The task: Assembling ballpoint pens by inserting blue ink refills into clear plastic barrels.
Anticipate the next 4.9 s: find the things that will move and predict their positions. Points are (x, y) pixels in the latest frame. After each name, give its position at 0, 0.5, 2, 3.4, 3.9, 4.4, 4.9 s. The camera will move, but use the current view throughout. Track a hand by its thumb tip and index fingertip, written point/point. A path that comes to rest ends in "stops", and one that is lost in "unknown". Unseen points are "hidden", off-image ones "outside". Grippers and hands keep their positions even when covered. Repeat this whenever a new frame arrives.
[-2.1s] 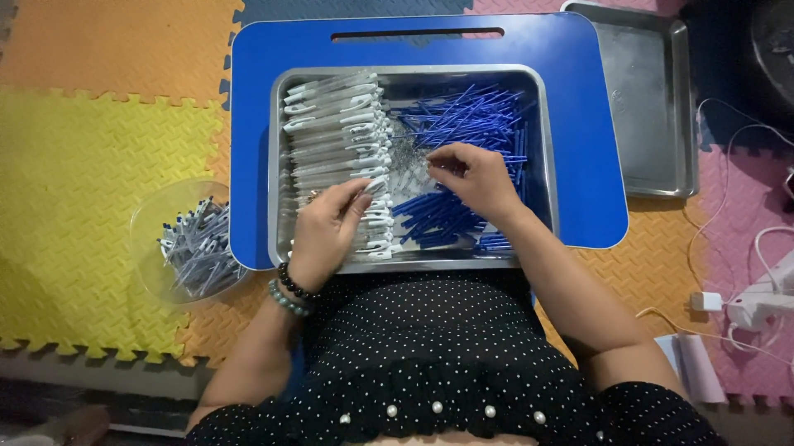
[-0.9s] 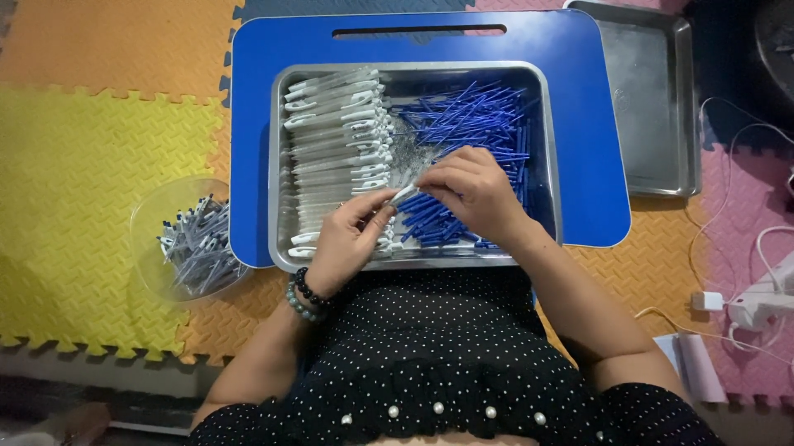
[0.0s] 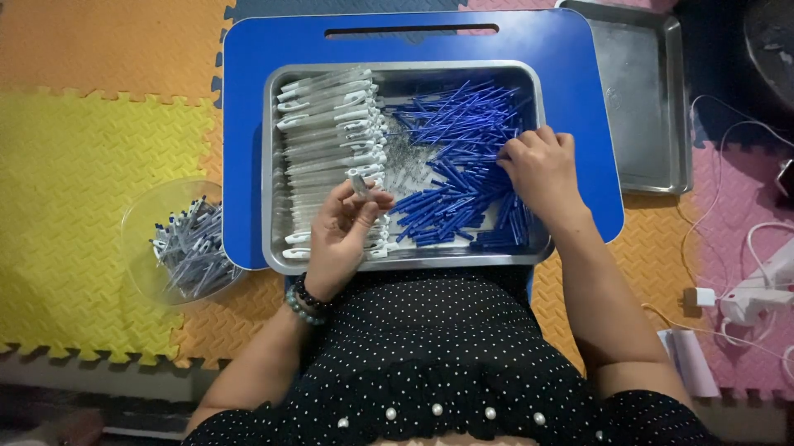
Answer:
clear pen barrel with white clip: (361, 188) (409, 198) (388, 190) (406, 193) stops
left hand: (375, 204)/(373, 177) (397, 224)/(404, 199) (379, 211)/(387, 190) (388, 217)/(395, 202) (394, 216)/(401, 203) stops
right hand: (498, 160)/(507, 153) (511, 147)/(512, 143) (455, 164)/(457, 162) (447, 161)/(444, 163) (443, 171)/(445, 177) (435, 178)/(435, 184) (436, 183)/(435, 188)

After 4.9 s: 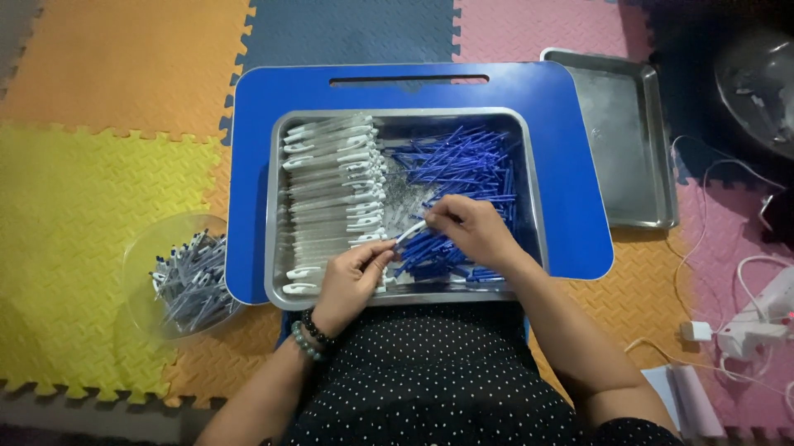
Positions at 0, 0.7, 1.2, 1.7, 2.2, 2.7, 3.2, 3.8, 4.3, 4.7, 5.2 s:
clear pen barrel with white clip: (408, 233) (408, 242) (408, 246) (406, 244) (156, 206) hidden hidden hidden hidden hidden hidden
clear pen barrel with white clip: hidden hidden hidden hidden hidden hidden hidden (413, 232) (412, 238) (387, 235) (374, 238)
left hand: (391, 254)/(398, 243) (391, 262)/(395, 251) (388, 263)/(397, 253) (388, 263)/(395, 251) (157, 234)/(151, 218) (332, 269)/(340, 256) (349, 270)/(354, 260) (399, 247)/(408, 229) (403, 253)/(410, 234) (387, 248)/(388, 229) (371, 248)/(376, 231)
right hand: (431, 220)/(431, 224) (429, 225)/(430, 232) (432, 234)/(427, 230) (429, 225)/(425, 229) (433, 215)/(429, 208) (432, 216)/(439, 213) (451, 223)/(441, 210) (427, 221)/(433, 207) (423, 232)/(427, 221) (433, 237)/(427, 225) (501, 151)/(502, 141)

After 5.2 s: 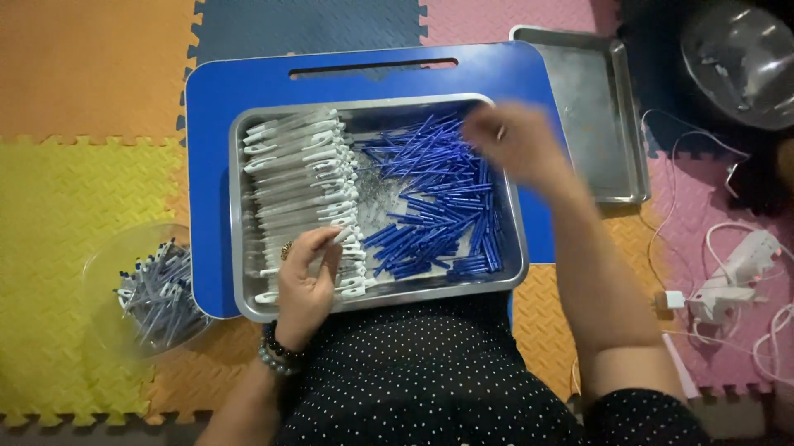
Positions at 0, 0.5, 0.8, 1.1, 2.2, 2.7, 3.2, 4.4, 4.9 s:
clear pen barrel with white clip: (340, 237) (347, 236) (348, 237) (352, 235) (353, 238) (353, 237) (382, 233) (336, 222) (353, 230)
thin blue ink refill: hidden hidden hidden (423, 202) (442, 224) (439, 230) (425, 197) hidden hidden
left hand: (338, 247)/(341, 230) (344, 249)/(348, 231) (345, 249)/(349, 231) (347, 248)/(351, 230) (348, 250)/(355, 232) (347, 250)/(355, 232) (374, 249)/(383, 230) (334, 241)/(335, 214) (340, 253)/(345, 233)
right hand: (466, 137)/(466, 126) (448, 195)/(454, 186) (450, 199)/(455, 194) (444, 210)/(443, 203) (460, 197)/(461, 170) (458, 201)/(464, 165) (456, 172)/(478, 137) (403, 220)/(406, 213) (400, 212)/(396, 205)

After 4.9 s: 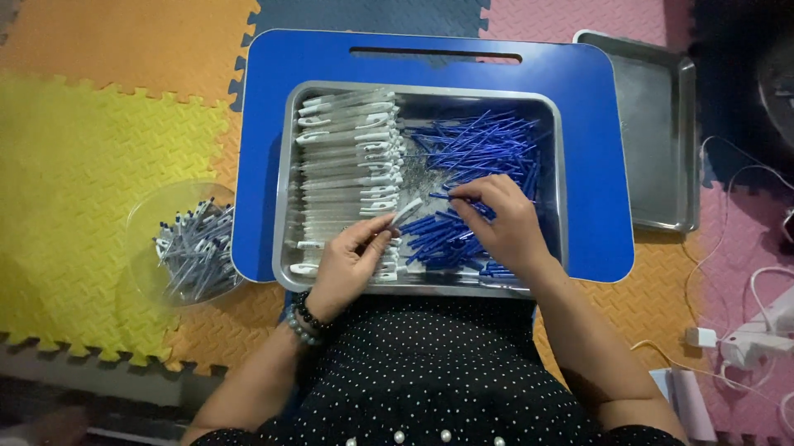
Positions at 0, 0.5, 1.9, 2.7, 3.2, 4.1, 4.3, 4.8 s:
clear pen barrel with white clip: hidden hidden hidden hidden hidden (405, 223) (407, 224) (430, 219)
left hand: (389, 234)/(396, 216) (392, 238)/(401, 221) (397, 245)/(402, 231) (193, 205)/(182, 188) (347, 246)/(352, 240) (379, 216)/(372, 208) (381, 218)/(376, 212) (391, 222)/(392, 223)
right hand: (455, 202)/(452, 194) (458, 209)/(452, 200) (444, 213)/(438, 208) (442, 204)/(453, 198) (463, 215)/(455, 199) (441, 243)/(447, 239) (443, 240)/(450, 234) (456, 216)/(465, 211)

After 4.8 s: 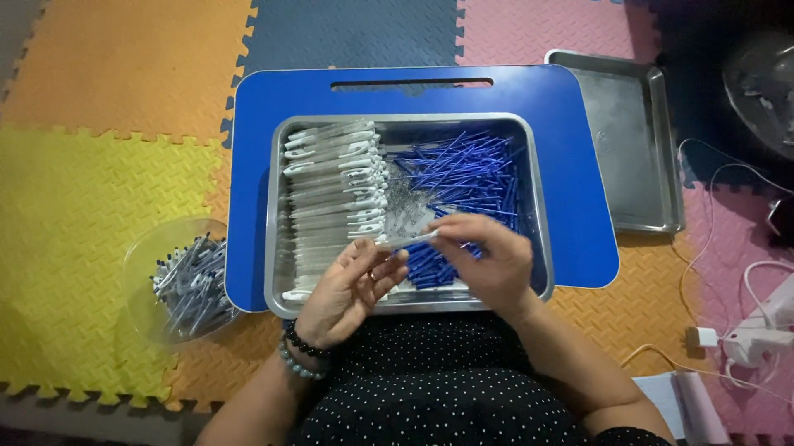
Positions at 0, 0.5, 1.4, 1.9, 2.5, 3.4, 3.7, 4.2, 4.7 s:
clear pen barrel with white clip: (407, 243) (424, 261) (408, 252) (363, 226) (388, 239) (389, 238) (353, 227) (376, 234) (390, 243)
thin blue ink refill: hidden hidden hidden hidden (433, 221) (405, 228) hidden hidden hidden
left hand: (372, 248)/(373, 249) (404, 292)/(416, 267) (394, 280)/(397, 254) (359, 248)/(361, 226) (381, 261)/(382, 237) (376, 257)/(384, 242) (355, 244)/(353, 226) (371, 253)/(371, 235) (376, 260)/(383, 243)
right hand: (430, 238)/(437, 233) (436, 246)/(438, 236) (436, 238)/(429, 230) (473, 206)/(477, 201) (463, 217)/(458, 215) (424, 212)/(402, 207) (438, 234)/(438, 228) (434, 226)/(431, 215) (431, 227)/(427, 223)

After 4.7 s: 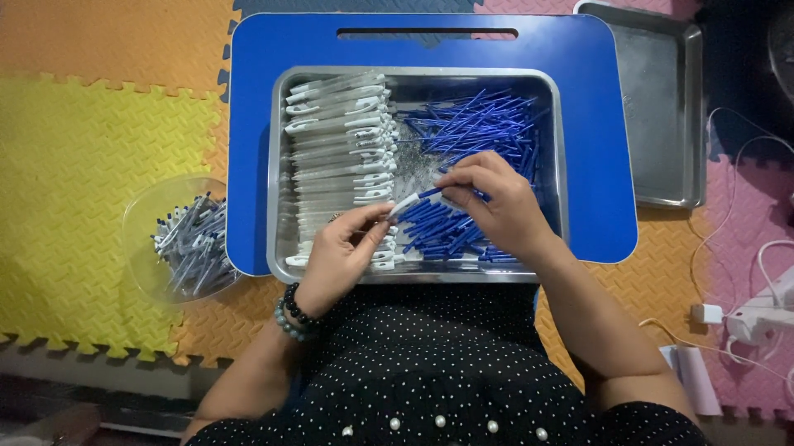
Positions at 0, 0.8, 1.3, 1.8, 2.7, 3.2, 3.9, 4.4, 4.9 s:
clear pen barrel with white clip: (402, 207) (413, 217) (415, 215) (416, 217) (194, 204) hidden hidden hidden hidden
clear pen barrel with white clip: hidden hidden hidden hidden hidden hidden (402, 201) (407, 206) (385, 198)
left hand: (387, 224)/(394, 207) (393, 235)/(397, 220) (395, 236)/(398, 220) (400, 238)/(401, 220) (215, 182)/(209, 174) (339, 193)/(344, 178) (384, 219)/(391, 204) (386, 225)/(395, 212) (384, 221)/(382, 194)
right hand: (447, 191)/(442, 186) (453, 188)/(452, 179) (443, 196)/(437, 190) (440, 202)/(434, 199) (435, 191)/(435, 186) (436, 187)/(433, 177) (428, 186)/(435, 170) (430, 194)/(434, 181) (465, 173)/(462, 166)

